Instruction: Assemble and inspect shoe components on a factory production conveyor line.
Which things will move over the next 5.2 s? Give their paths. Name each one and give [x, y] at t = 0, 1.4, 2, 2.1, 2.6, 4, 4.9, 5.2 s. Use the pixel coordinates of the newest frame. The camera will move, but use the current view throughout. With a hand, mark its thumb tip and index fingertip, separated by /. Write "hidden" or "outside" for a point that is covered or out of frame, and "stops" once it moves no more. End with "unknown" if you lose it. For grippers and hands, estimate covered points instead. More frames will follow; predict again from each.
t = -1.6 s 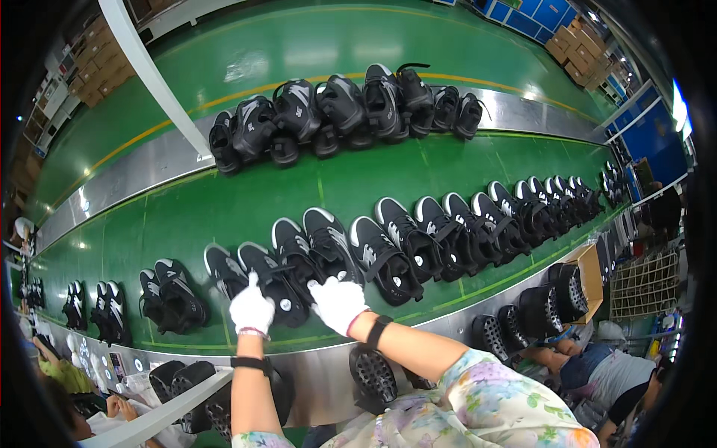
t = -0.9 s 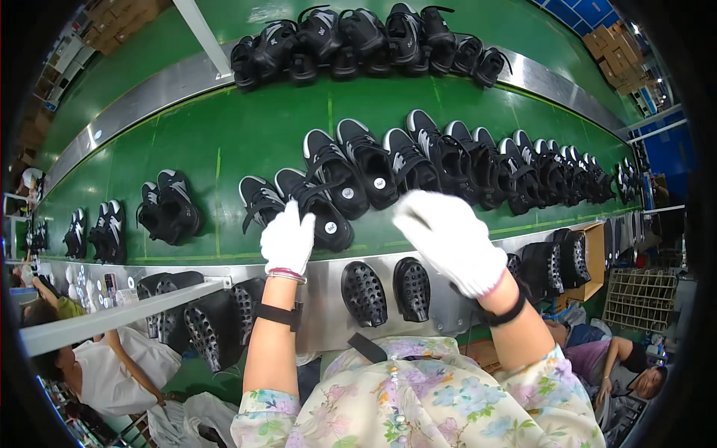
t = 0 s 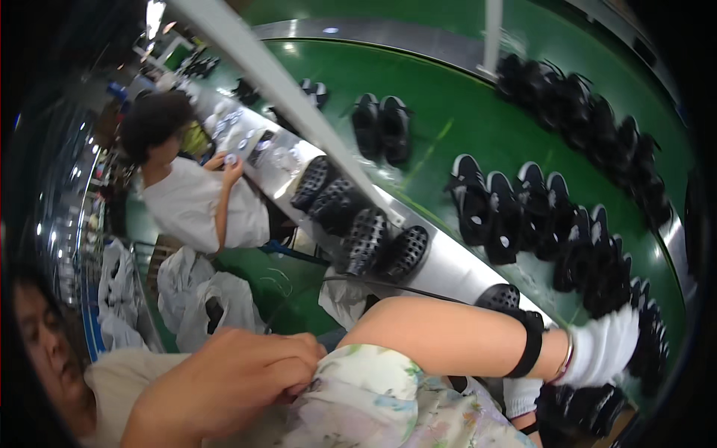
black and grey sneaker: [503, 218] [503, 218] [503, 218] [503, 218] [489, 198] [474, 181] [467, 196] [463, 190]
black perforated shoe insert: hidden [581, 240] [574, 263] [551, 267] [532, 253] hidden hidden hidden
left hand: [380, 395]/[383, 384] [601, 244]/[566, 210] [525, 235]/[521, 215] [506, 256]/[503, 237] [485, 243]/[488, 220] [480, 210]/[480, 208] [456, 205]/[455, 196] [457, 200]/[454, 187]
right hand: [513, 372]/[526, 353] [568, 294]/[589, 268] [571, 293]/[582, 276] [555, 290]/[566, 273] [532, 257]/[539, 250] [481, 209]/[493, 200] [486, 193]/[488, 197] [485, 203]/[488, 203]

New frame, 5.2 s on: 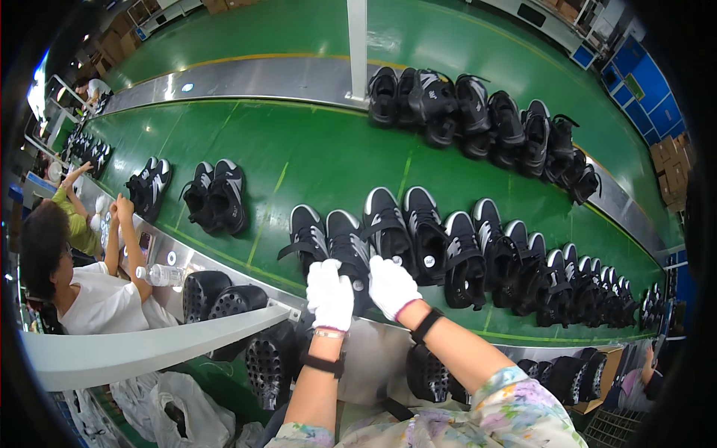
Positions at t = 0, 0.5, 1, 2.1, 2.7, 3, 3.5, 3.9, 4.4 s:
black and grey sneaker: [309, 240] [309, 240] [309, 240] [309, 240] [313, 257] [302, 257] [298, 248] [291, 246] [282, 242]
black and grey sneaker: [348, 253] [354, 241] [335, 218] stops
black and grey sneaker: [389, 228] [388, 221] [378, 197] stops
black and grey sneaker: [427, 234] [423, 211] [413, 193] stops
black perforated shoe insert: [466, 376] [466, 376] [470, 371] [367, 281] [373, 254] [378, 277] hidden hidden hidden
left hand: [342, 277]/[335, 265] [383, 281]/[369, 265] [423, 358]/[402, 335] [325, 266]/[318, 255] [359, 276]/[345, 280] [331, 265]/[323, 264] [320, 259]/[316, 262] [308, 259]/[306, 258] [304, 256]/[299, 248]
right hand: [374, 270]/[378, 267] [410, 261]/[408, 254] [457, 380]/[462, 371] [367, 303]/[382, 268] [382, 264]/[391, 240] [375, 281]/[389, 254] [329, 268]/[335, 252] [318, 260]/[323, 254] [308, 258]/[321, 251]

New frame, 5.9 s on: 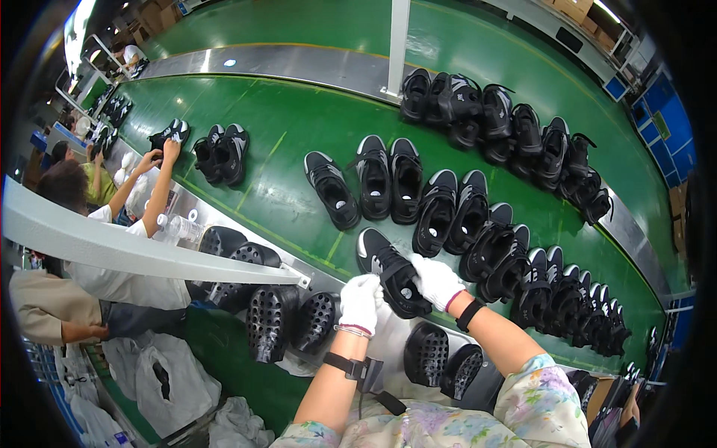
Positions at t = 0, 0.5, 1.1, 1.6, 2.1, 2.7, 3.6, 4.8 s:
black and grey sneaker: [392, 272] [385, 264] [379, 256] [371, 233] [299, 173] stops
black and grey sneaker: [332, 190] [332, 190] [332, 190] [332, 190] [283, 184] [265, 178] stops
black and grey sneaker: [374, 177] [374, 177] [374, 177] [374, 177] [374, 177] [345, 155] [338, 154] [397, 217]
black and grey sneaker: [406, 180] [406, 180] [406, 180] [406, 180] [406, 180] [376, 151] [366, 189] [437, 255]
black and grey sneaker: hidden hidden hidden hidden hidden hidden [517, 274] [556, 283]
left hand: [376, 278]/[377, 276] [399, 296]/[374, 277] [378, 274]/[369, 276] [380, 269]/[359, 257] [360, 319]/[348, 302] [370, 298]/[356, 276] [342, 184]/[330, 155] [432, 267]/[433, 235]
right hand: [415, 275]/[412, 260] [407, 282]/[404, 271] [405, 293]/[406, 279] [394, 276]/[396, 267] [285, 222]/[285, 211] [355, 196]/[359, 182] [522, 287]/[538, 271] [571, 297]/[577, 284]

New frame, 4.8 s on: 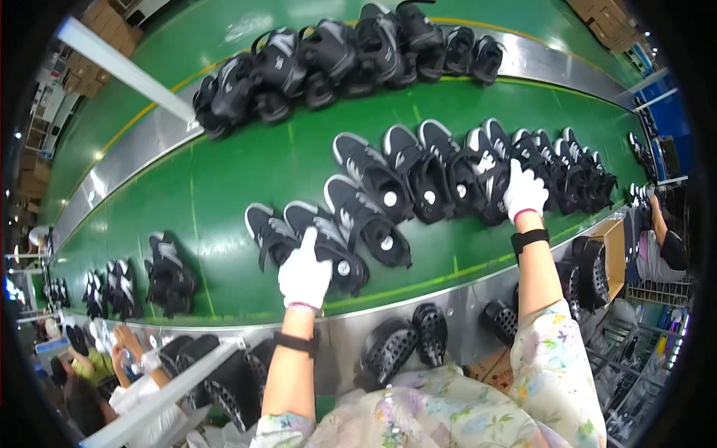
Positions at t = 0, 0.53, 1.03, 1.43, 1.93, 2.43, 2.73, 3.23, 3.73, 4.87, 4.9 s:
black and grey sneaker: [327, 245] [321, 243] [321, 243] [321, 243] [321, 243] [310, 231] [303, 231] [308, 239] [304, 232] stops
black perforated shoe insert: [430, 333] [430, 332] [386, 330] [401, 345] [344, 325] [351, 280] hidden hidden hidden hidden hidden
black perforated shoe insert: hidden hidden hidden hidden hidden [389, 340] [389, 340] [389, 340] [396, 335] [298, 300] [297, 297]
left hand: [327, 263]/[308, 230] [403, 356]/[380, 317] [365, 346]/[318, 332] [361, 353]/[325, 339] [319, 306]/[325, 293] [317, 252]/[305, 254] [311, 262]/[302, 261] [314, 271]/[302, 264] [366, 341]/[336, 330] [256, 283]/[249, 275] [262, 276]/[250, 266]
right hand: [516, 182]/[516, 162] [442, 359]/[440, 344] [402, 365]/[396, 355] [413, 372]/[404, 364] [344, 352]/[347, 313] [355, 294]/[365, 271] [323, 275]/[328, 261] [323, 260]/[324, 245] [399, 375]/[397, 367] [298, 320]/[308, 293] [295, 314]/[307, 287]

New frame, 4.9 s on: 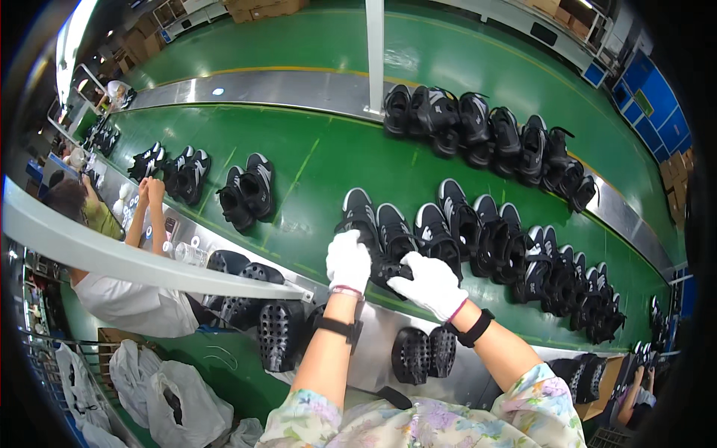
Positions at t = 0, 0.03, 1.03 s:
black and grey sneaker: [360, 222] [359, 221] [334, 225]
left hand: [356, 246]/[352, 237] [360, 245]/[355, 232] [344, 234]/[339, 234]
right hand: [393, 283]/[408, 270] [393, 278]/[408, 266] [354, 240]/[363, 231]

